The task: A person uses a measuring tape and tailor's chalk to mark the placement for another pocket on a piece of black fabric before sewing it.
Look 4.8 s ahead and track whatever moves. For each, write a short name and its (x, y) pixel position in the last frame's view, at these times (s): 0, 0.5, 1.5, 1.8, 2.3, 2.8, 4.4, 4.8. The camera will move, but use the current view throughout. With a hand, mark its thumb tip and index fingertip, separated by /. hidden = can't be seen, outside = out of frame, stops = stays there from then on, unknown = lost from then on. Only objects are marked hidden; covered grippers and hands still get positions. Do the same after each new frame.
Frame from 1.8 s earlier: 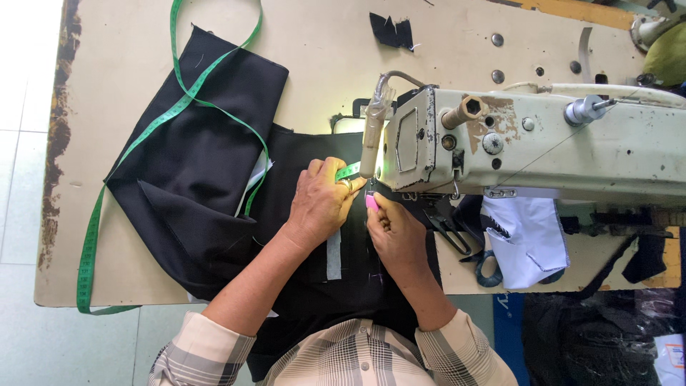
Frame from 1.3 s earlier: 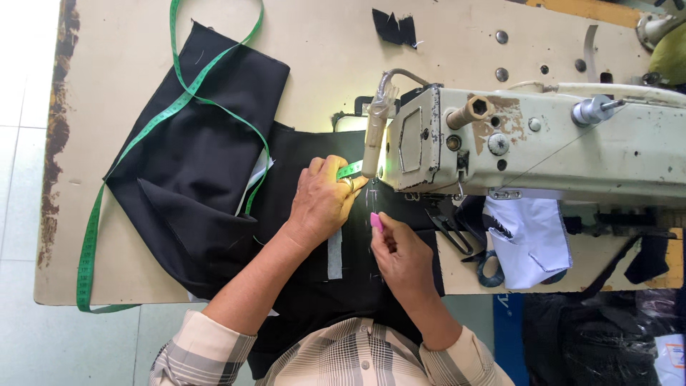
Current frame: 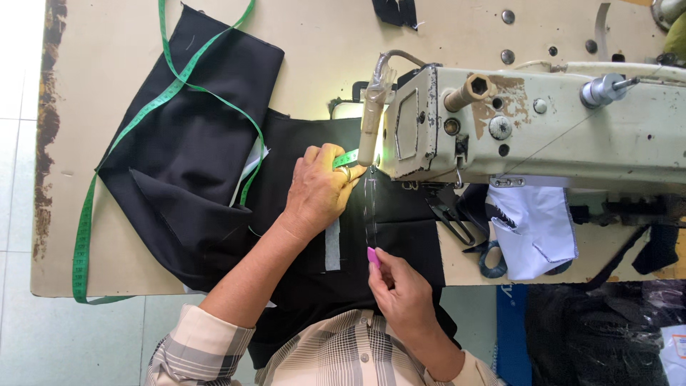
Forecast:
green measuring tape: (180, 81) (183, 83) (186, 82) (183, 79) (190, 76) (206, 76) hidden hidden
pink tailor's chalk: (372, 256) (375, 271) (377, 268) (396, 201) (395, 183) (600, 254) (589, 221) (589, 221)
left hand: (361, 180)/(364, 174) (361, 180)/(362, 176) (376, 286)/(356, 231) (372, 238)/(354, 197) (369, 228)/(354, 192) (329, 250)/(322, 209) outside (317, 242)/(295, 220)
right hand: (372, 271)/(376, 256) (376, 288)/(378, 272) (394, 278)/(383, 268) (425, 218)/(409, 205) (410, 199)/(408, 191) (596, 266)/(600, 260) unknown

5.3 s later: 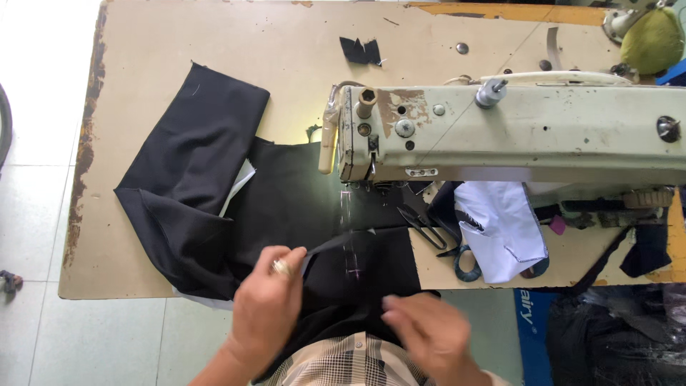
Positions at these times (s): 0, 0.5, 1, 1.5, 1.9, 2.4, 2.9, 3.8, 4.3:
black pocket strip with white interfacing: (322, 255) (328, 272) (322, 214) (323, 218) (322, 289) (335, 239) (335, 229) (336, 236) (335, 223)
left hand: (303, 271)/(308, 257) (326, 267)/(321, 227) (322, 194)/(319, 192) (317, 207)/(315, 204) (340, 318)/(354, 272) (333, 205)/(326, 200) (338, 196)/(334, 191) (342, 201)/(340, 209) (343, 251)/(343, 206)
right hand: (392, 316)/(388, 301) (342, 292)/(371, 305) (349, 265)/(348, 255) (354, 274)/(345, 269) (345, 322)/(334, 318) (351, 279)/(356, 258) (345, 271)/(343, 258) (344, 275)/(343, 261) (344, 294)/(347, 277)

